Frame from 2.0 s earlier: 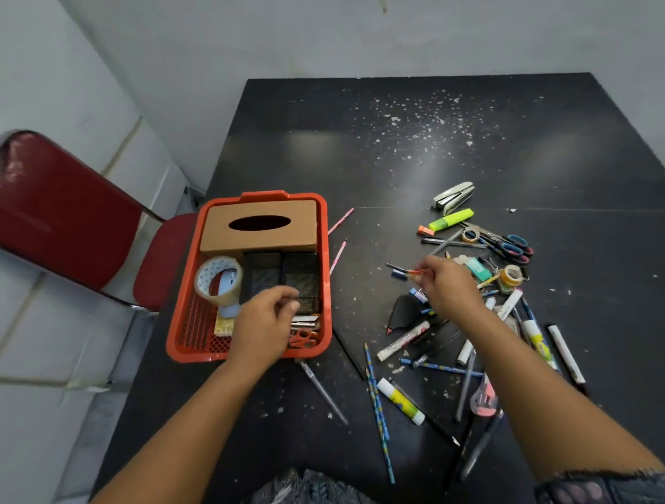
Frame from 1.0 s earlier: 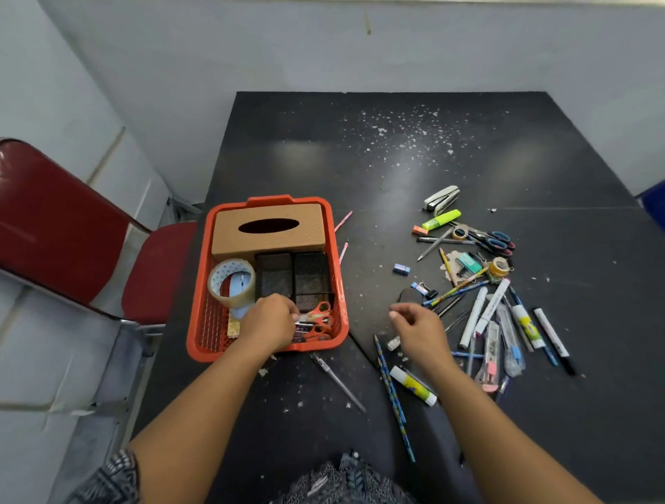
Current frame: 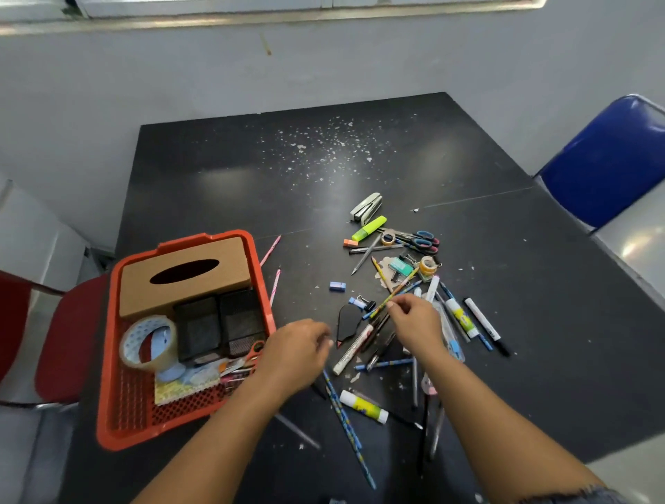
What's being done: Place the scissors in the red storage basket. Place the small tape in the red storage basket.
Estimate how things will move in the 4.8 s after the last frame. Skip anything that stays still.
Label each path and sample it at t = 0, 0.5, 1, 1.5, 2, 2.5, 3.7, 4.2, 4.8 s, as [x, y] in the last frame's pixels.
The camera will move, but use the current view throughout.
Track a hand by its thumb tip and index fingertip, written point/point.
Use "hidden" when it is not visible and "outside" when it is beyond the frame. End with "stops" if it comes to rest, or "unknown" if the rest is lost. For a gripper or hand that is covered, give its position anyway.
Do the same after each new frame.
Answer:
blue and black scissors: [415, 238] [417, 234] [411, 235] [386, 264] [289, 326] [174, 325] [179, 397] [176, 402] [176, 402]
small yellow tape roll: [428, 266] [428, 266] [428, 266] [428, 266] [428, 266] [428, 266] [428, 266] [428, 266] [537, 354]
left hand: [330, 337]/[330, 331] [377, 309]/[375, 299] [372, 302]/[373, 294] [354, 311]/[358, 295] [257, 344]/[258, 323] [187, 345]/[194, 336] [128, 411]/[116, 389] [265, 354]/[266, 330] [387, 359]/[392, 343]
right hand: [389, 302]/[386, 306] [430, 242]/[428, 240] [410, 239]/[416, 225] [386, 276]/[396, 254] [279, 347]/[274, 296] [221, 351]/[220, 337] [218, 377]/[220, 380] [319, 327]/[319, 326] [542, 365]/[547, 352]

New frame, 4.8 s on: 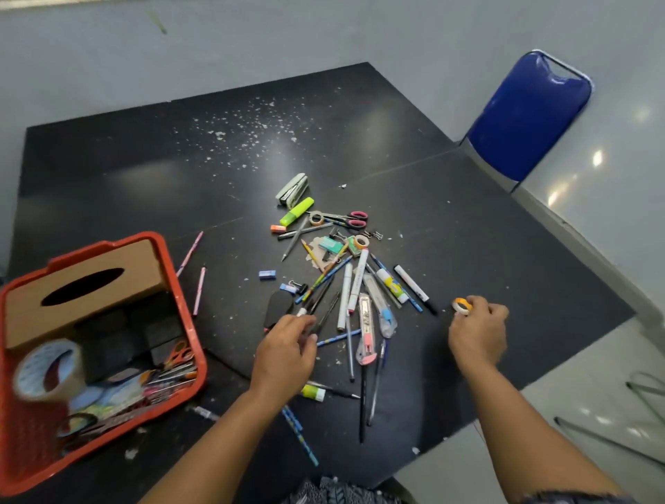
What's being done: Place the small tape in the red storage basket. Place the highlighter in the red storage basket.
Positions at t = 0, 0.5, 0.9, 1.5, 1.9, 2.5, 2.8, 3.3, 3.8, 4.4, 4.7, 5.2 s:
small yellow tape roll: [462, 307] [411, 289] [266, 318] [82, 371] [55, 370] [60, 364] stops
white staplers: [292, 190] [292, 190] [292, 190] [292, 190] [292, 190] [292, 190] [292, 190] [290, 190] [290, 195] [250, 225] [173, 294] [82, 412]
left hand: [313, 338]/[317, 322] [316, 337]/[319, 321] [263, 342]/[247, 307] [82, 382]/[52, 364] [45, 379]/[31, 369] [169, 317]/[154, 298] [242, 283]/[233, 263] [247, 273]/[245, 260] [247, 273]/[244, 260] [219, 285]/[223, 277] [114, 362]/[120, 352] [9, 478]/outside
right hand: [462, 316]/[466, 304] [417, 289]/[418, 284] [269, 314]/[271, 311] [158, 385]/[150, 357] [152, 391]/[152, 365] [225, 328]/[226, 310] [283, 264]/[283, 253] [298, 192]/[291, 181] [301, 188]/[286, 181] [245, 235]/[253, 217] [167, 314]/[170, 279] [90, 421]/[97, 398]

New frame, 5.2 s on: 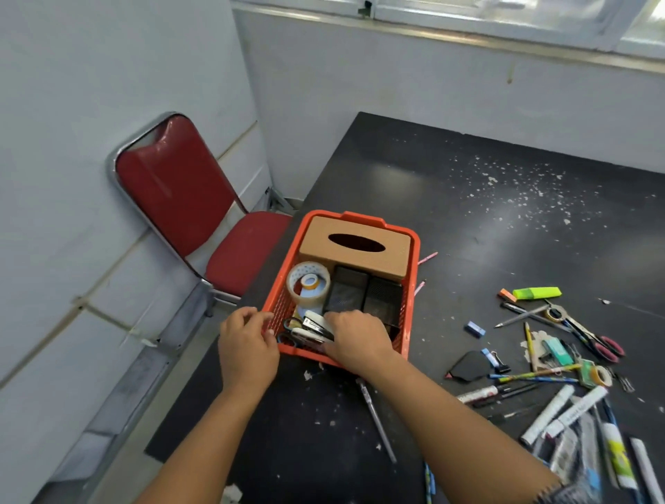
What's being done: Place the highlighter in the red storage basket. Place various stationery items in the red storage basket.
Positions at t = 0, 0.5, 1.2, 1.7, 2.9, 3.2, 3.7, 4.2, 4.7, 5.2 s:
white staplers: [315, 327] [295, 333] [303, 336] [308, 339] stops
pink and black scissors: [595, 342] [595, 342] [595, 342] [595, 342] [613, 338] [534, 336] [366, 337] [337, 335] [351, 344] [362, 348]
left hand: [266, 334]/[269, 317] [267, 333]/[272, 319] [341, 323]/[343, 307] [473, 373]/[481, 361] [495, 376]/[495, 350] [468, 363]/[475, 348] [294, 336]/[296, 321] [289, 343]/[291, 331] [287, 340]/[292, 326] [371, 360]/[374, 354]
right hand: [321, 340]/[331, 328] [303, 340]/[302, 325] [396, 317]/[395, 311] [562, 359]/[556, 356] [598, 346]/[615, 340] [516, 351]/[530, 334] [365, 348]/[372, 328] [340, 344]/[349, 335] [371, 347]/[374, 343] [467, 362]/[465, 355]

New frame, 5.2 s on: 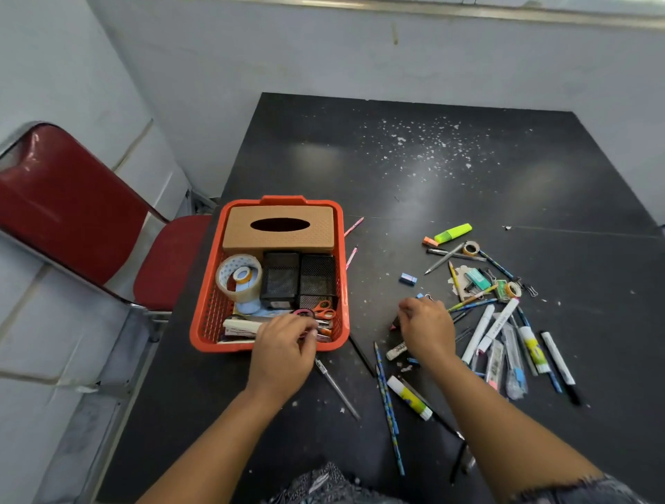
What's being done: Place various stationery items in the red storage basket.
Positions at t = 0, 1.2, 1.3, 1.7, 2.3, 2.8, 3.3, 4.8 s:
black correction tape dispenser: [400, 321] [360, 301] [333, 307] [285, 313] [266, 315] [263, 324] stops
white marker with black cap: [398, 350] [398, 350] [398, 350] [398, 350] [398, 350] [401, 349] [404, 347] [294, 337]
left hand: [313, 332]/[315, 326] [319, 325]/[316, 303] [317, 317]/[314, 293] [286, 319]/[274, 296] [253, 313]/[242, 298] [304, 334]/[303, 330] [308, 348]/[303, 338] [252, 351]/[260, 341]
right hand: [404, 309]/[402, 304] [372, 287]/[372, 285] [354, 294]/[352, 291] [306, 311]/[307, 306] [324, 335]/[326, 323] [380, 328]/[377, 326] [417, 338]/[404, 325] [309, 321]/[304, 309]

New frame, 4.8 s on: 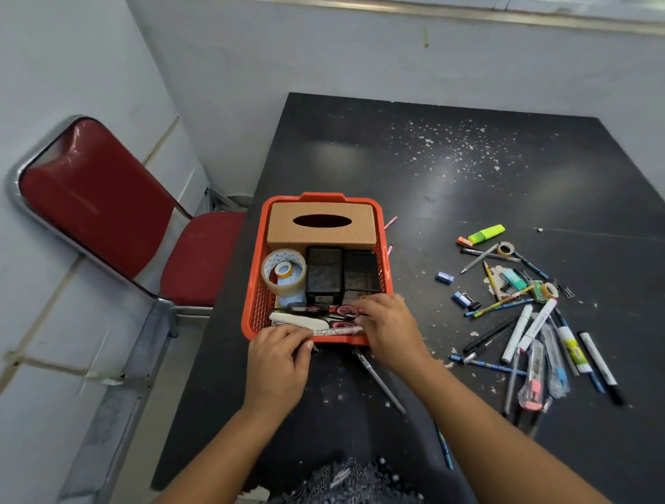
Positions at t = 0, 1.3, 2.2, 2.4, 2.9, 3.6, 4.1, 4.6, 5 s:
white marker with black cap: [338, 331] [320, 334] [354, 357] stops
red storage basket: [319, 267] [319, 269] [321, 269] [327, 280] [326, 291] stops
yellow and white glue stick: [456, 392] [456, 392] [456, 392] [456, 392] [451, 388] [446, 384] [363, 349] [359, 336] [358, 332]
left hand: [308, 342]/[312, 333] [258, 322]/[252, 303] [255, 325]/[255, 303] [259, 334]/[262, 313] [265, 349]/[254, 331] [336, 357]/[339, 355] [356, 337]/[351, 320] [349, 327]/[343, 322] [345, 318]/[344, 322]
right hand: [359, 315]/[354, 304] [330, 319]/[326, 313] [353, 345]/[355, 342] [360, 363]/[360, 354] [435, 379]/[432, 369] [449, 404]/[455, 394] [365, 361]/[363, 343] [397, 346]/[401, 329] [414, 323]/[408, 317]

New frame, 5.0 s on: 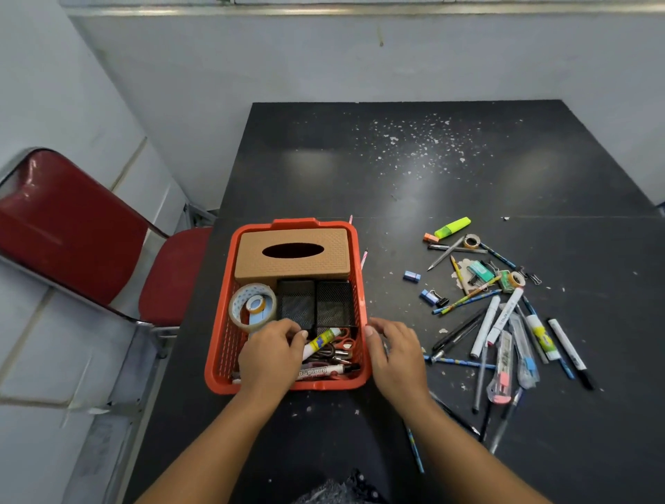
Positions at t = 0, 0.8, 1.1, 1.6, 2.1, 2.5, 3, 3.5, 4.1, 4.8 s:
pink patterned pen: [350, 220] [350, 220] [350, 217] [354, 218] [362, 216] [326, 286] [310, 354] stops
pink and white pen: [364, 260] [364, 260] [364, 260] [364, 260] [364, 260] [364, 260] [364, 260] [364, 260] [369, 266] [380, 263]
left hand: [302, 330]/[301, 334] [350, 270]/[338, 255] [350, 269]/[335, 255] [349, 271]/[337, 251] [307, 268]/[309, 259] [311, 314]/[312, 304] [291, 359]/[295, 349] [294, 344]/[297, 337] [322, 339]/[313, 316] [296, 327]/[299, 312]
right hand: [369, 329]/[367, 322] [363, 239]/[364, 243] [348, 225]/[357, 232] [353, 225]/[359, 229] [363, 219]/[362, 226] [326, 286]/[326, 295] [372, 302]/[365, 306] [386, 299]/[381, 306] [363, 270]/[367, 281] [381, 276]/[382, 288]

